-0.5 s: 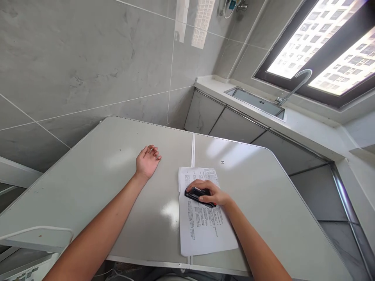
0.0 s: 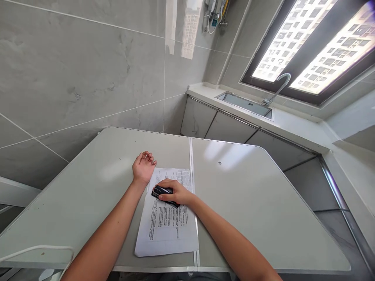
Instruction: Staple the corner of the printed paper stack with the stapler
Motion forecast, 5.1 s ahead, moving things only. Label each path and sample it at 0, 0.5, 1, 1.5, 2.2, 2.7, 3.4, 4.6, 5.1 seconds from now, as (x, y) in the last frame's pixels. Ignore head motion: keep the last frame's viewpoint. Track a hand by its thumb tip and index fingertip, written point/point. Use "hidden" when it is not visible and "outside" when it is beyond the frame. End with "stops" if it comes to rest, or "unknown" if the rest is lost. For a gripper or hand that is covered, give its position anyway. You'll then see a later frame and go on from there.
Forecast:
black stapler with orange button: (165, 195) (165, 195) (165, 195) (165, 195) (165, 195) (165, 195) (165, 195) (196, 178) (197, 179)
printed paper stack: (168, 212) (167, 211) (167, 211) (167, 211) (167, 211) (166, 211) (195, 208) stops
left hand: (144, 153)/(147, 154) (144, 153)/(147, 154) (146, 153)/(149, 154) (146, 154)/(148, 154) (171, 170)/(172, 169) (170, 167)/(170, 168) (172, 179)/(179, 181) (185, 183)/(184, 177) (185, 183)/(183, 179)
right hand: (159, 197)/(155, 192) (185, 170)/(181, 167) (214, 164)/(208, 162) (173, 159)/(167, 157) (211, 172)/(206, 171) (186, 185)/(184, 181) (211, 186)/(212, 180) (202, 180)/(201, 170) (211, 175)/(209, 182)

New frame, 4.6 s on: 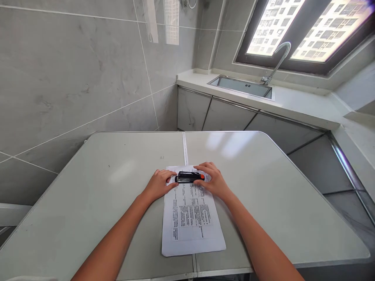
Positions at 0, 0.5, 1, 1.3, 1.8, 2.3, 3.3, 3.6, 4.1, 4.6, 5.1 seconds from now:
left hand: (178, 183)/(177, 177) (179, 184)/(177, 179) (178, 185)/(177, 179) (170, 169)/(171, 164) (168, 170)/(173, 166) (161, 164)/(164, 164) (187, 195)/(194, 184) (162, 168)/(164, 167) (162, 168)/(167, 163) (161, 167)/(164, 169) (174, 177)/(176, 176)
right hand: (195, 179)/(194, 169) (205, 173)/(203, 180) (190, 182)/(189, 174) (197, 179)/(190, 176) (197, 181)/(185, 182) (192, 184)/(192, 178) (188, 194)/(180, 198) (208, 173)/(202, 169) (215, 164)/(213, 166) (211, 151)/(209, 152) (206, 168)/(205, 174)

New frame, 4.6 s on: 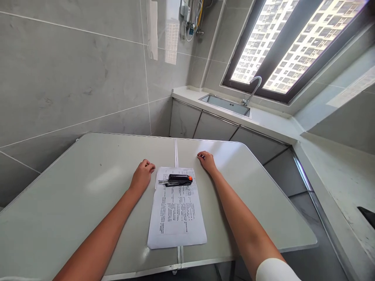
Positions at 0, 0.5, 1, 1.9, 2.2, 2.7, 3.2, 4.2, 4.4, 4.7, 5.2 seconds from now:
black stapler with orange button: (179, 180) (179, 180) (179, 181) (178, 181) (178, 181) (184, 178) (212, 182) (202, 187) stops
left hand: (153, 168)/(156, 170) (165, 176)/(166, 175) (167, 182)/(166, 181) (165, 186)/(166, 185) (160, 183)/(162, 185) (171, 179)/(170, 177) (186, 196)/(188, 184) (193, 212)/(200, 196) (192, 212)/(199, 194) (191, 212)/(198, 193) unknown
right hand: (199, 156)/(197, 157) (194, 169)/(192, 175) (189, 173)/(188, 178) (180, 184)/(176, 176) (181, 183)/(176, 176) (188, 180)/(184, 172) (215, 185)/(208, 178) (204, 189)/(195, 182) stops

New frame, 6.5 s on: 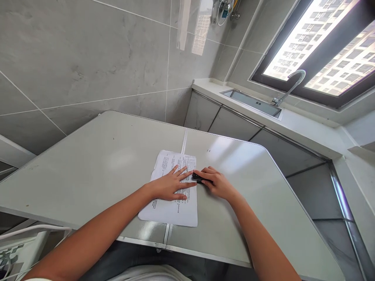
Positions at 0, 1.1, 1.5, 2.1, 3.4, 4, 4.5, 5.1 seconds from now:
black stapler with orange button: (201, 178) (214, 164) (174, 180) (201, 186) (154, 186) stops
printed paper stack: (172, 188) (172, 188) (170, 188) (199, 194) (198, 192) (198, 197) (174, 195) (149, 189)
left hand: (186, 200)/(198, 185) (186, 195)/(195, 179) (152, 143)/(149, 154) (149, 147)/(145, 143) (151, 149)/(147, 150) (151, 149)/(147, 149) (149, 150)/(144, 150) (147, 151)/(147, 150)
right hand: (203, 179)/(193, 171) (216, 167)/(214, 159) (177, 186)/(175, 177) (204, 194)/(206, 189) (198, 178)/(189, 174) (197, 181)/(187, 178) (174, 178)/(163, 175) (176, 156)/(171, 153)

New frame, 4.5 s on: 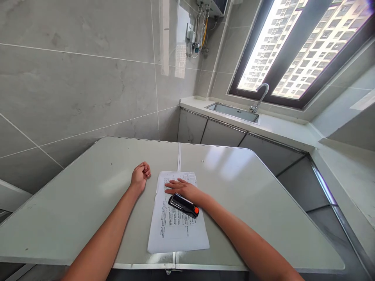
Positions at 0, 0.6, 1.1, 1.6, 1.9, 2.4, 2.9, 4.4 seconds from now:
printed paper stack: (178, 212) (153, 209) (154, 211) (154, 211) (154, 211) (154, 211) (154, 212) (174, 205)
left hand: (149, 170)/(144, 170) (147, 171)/(146, 170) (150, 174)/(149, 172) (150, 173)/(150, 171) (149, 172)/(151, 171) (150, 172)/(154, 171) (152, 171)/(155, 173) (145, 169)/(151, 168)
right hand: (176, 193)/(164, 192) (175, 171)/(170, 169) (192, 162)/(188, 160) (163, 158)/(161, 158) (188, 161)/(183, 162) (216, 175)/(214, 176) (180, 184)/(178, 179) (191, 187)/(186, 190)

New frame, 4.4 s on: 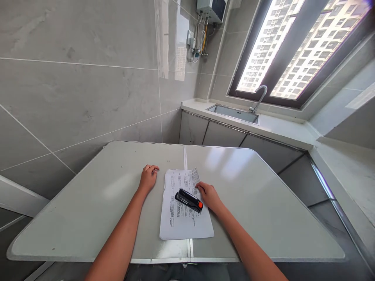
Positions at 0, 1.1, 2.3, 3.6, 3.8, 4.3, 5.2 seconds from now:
black stapler with orange button: (189, 201) (190, 194) (191, 189) (188, 184) (185, 187) (194, 183) (187, 189)
left hand: (155, 171)/(159, 170) (173, 182)/(180, 179) (183, 195)/(181, 190) (171, 170)/(179, 175) (171, 172)/(179, 173) (163, 168)/(165, 169) (175, 175)/(179, 168)
right hand: (199, 187)/(194, 190) (190, 204)/(190, 187) (202, 186)/(198, 184) (193, 190)/(187, 184) (191, 194)/(183, 191) (194, 187)/(194, 181) (172, 177)/(168, 180)

